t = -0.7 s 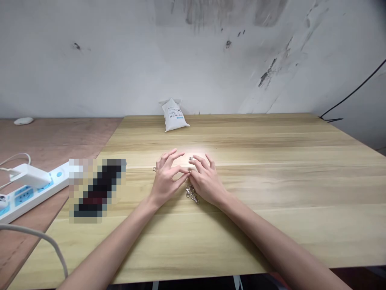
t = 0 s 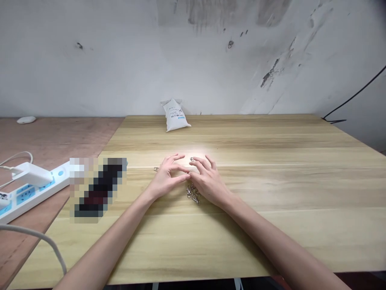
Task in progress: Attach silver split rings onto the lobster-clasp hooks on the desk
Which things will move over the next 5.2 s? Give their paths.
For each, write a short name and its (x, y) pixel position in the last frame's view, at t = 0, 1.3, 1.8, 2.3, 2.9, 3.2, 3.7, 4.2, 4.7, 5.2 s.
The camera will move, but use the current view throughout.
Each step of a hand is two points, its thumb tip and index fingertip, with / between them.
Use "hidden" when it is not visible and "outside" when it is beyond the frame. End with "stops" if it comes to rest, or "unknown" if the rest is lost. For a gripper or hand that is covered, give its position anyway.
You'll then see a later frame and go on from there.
left hand: (189, 176)/(190, 174) (183, 171)/(185, 172) (182, 171)/(183, 173) (185, 174)/(186, 173) (181, 170)/(182, 169) (166, 171)/(167, 169) (173, 171)/(171, 174) (180, 173)/(179, 176) (181, 174)/(182, 175) (182, 174)/(182, 176)
right hand: (193, 176)/(188, 177) (195, 171)/(192, 176) (194, 172)/(192, 176) (195, 171)/(193, 175) (197, 168)/(195, 172) (201, 168)/(194, 162) (192, 179)/(190, 178) (193, 174)/(194, 177) stops

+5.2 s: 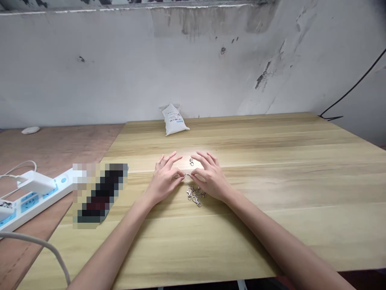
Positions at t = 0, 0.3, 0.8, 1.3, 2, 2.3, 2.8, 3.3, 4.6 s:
silver lobster clasp: (190, 175) (190, 175) (188, 174) (188, 174) (186, 176) (186, 179) (187, 183) (187, 183) hidden
left hand: (183, 176)/(182, 178) (183, 175)/(183, 178) (185, 176)/(186, 177) (184, 174)/(184, 175) (184, 178)/(189, 173) (184, 181)/(190, 179) (186, 186)/(188, 184) (184, 183)/(183, 184) (179, 176)/(180, 176)
right hand: (192, 175)/(193, 177) (191, 176)/(191, 174) (188, 175)/(189, 175) (190, 175)/(190, 178) (192, 177)/(190, 179) (191, 178)/(189, 181) (190, 181)/(189, 183) (190, 181)/(192, 184) (188, 196)/(190, 191)

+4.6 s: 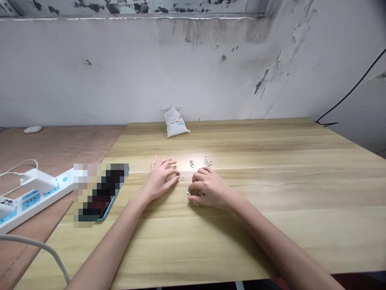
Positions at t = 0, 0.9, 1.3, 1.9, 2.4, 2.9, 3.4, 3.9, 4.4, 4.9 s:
silver lobster clasp: hidden (191, 188) (189, 187) (189, 184) (189, 179) (190, 178) (189, 176) (189, 180) hidden hidden
left hand: (179, 178)/(180, 177) (181, 178)/(181, 181) (184, 181)/(185, 183) (184, 178)/(186, 181) (185, 180)/(184, 181) (189, 180)/(189, 181) (189, 177)/(187, 174) (185, 178)/(185, 182) (159, 171)/(158, 169) (160, 173)/(159, 176)
right hand: (189, 197)/(190, 192) (192, 187)/(196, 188) (190, 185)/(192, 188) (191, 182)/(193, 184) (193, 179)/(194, 181) (188, 182)/(185, 178) (190, 178)/(184, 179) (191, 181)/(190, 187) (197, 179)/(194, 175) (196, 188)/(198, 195)

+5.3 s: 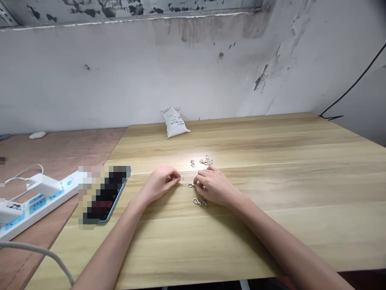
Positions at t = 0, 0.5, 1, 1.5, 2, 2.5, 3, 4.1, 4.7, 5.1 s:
silver lobster clasp: (192, 185) (191, 183) (191, 185) (189, 180) (191, 184) (192, 186) (194, 178) (191, 177) (190, 180) (190, 181)
left hand: (179, 179)/(180, 180) (185, 181)/(190, 182) (187, 182)/(188, 184) (185, 179)/(186, 182) (184, 177)/(182, 180) (183, 178)/(181, 180) (182, 178)/(182, 180) (185, 176)/(185, 179) (185, 180)/(183, 184) (186, 181)/(185, 184)
right hand: (197, 184)/(198, 187) (191, 181)/(192, 186) (193, 178)/(193, 182) (190, 180)/(190, 184) (190, 185)/(191, 190) (196, 183)/(200, 190) (197, 179)/(196, 180) (193, 177)/(194, 182) (197, 176)/(195, 171) (190, 179)/(193, 181)

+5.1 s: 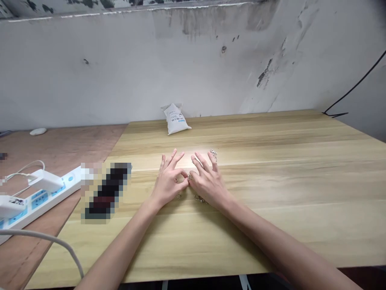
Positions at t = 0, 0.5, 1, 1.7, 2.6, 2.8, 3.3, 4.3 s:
silver lobster clasp: (191, 178) (191, 179) (190, 178) (191, 176) (189, 174) (190, 173) (198, 170) (205, 161)
silver split ring: (179, 197) (179, 197) (179, 197) (179, 197) (179, 197) (179, 197) (179, 197) (195, 198)
left hand: (187, 177)/(186, 181) (187, 178)/(185, 181) (186, 179)/(186, 183) (186, 175)/(187, 178) (187, 174)/(186, 174) (188, 173)/(188, 172) (180, 181)/(179, 180) (192, 201)/(194, 197)
right hand: (191, 176)/(193, 178) (196, 171)/(197, 175) (192, 178)/(193, 182) (190, 179)/(192, 177) (194, 174)/(191, 177) (194, 173)/(191, 175) (202, 170)/(201, 169) (198, 179)/(200, 184)

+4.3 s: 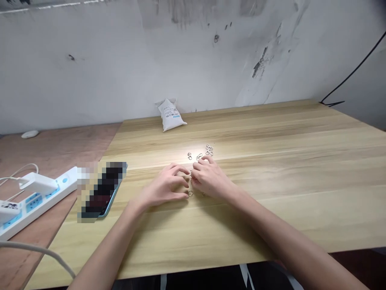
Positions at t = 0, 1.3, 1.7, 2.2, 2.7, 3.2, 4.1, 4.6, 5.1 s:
silver split ring: (190, 193) (184, 169) (183, 173) (184, 172) (186, 171) (183, 169) hidden hidden hidden
silver lobster clasp: hidden (189, 167) (187, 171) (188, 171) (188, 172) (185, 170) (198, 159) stops
left hand: (188, 196)/(190, 192) (183, 173)/(182, 175) (184, 173)/(183, 175) (184, 173)/(183, 174) (185, 171)/(186, 172) (183, 171)/(183, 171) (174, 173)/(174, 172) (171, 177)/(172, 176) (164, 179)/(166, 178)
right hand: (193, 174)/(196, 179) (191, 167)/(191, 168) (190, 170)/(191, 171) (188, 171)/(188, 165) (187, 172)/(183, 171) (186, 170)/(183, 171) (201, 158)/(202, 161) (194, 174)/(197, 175) (197, 166)/(200, 172)

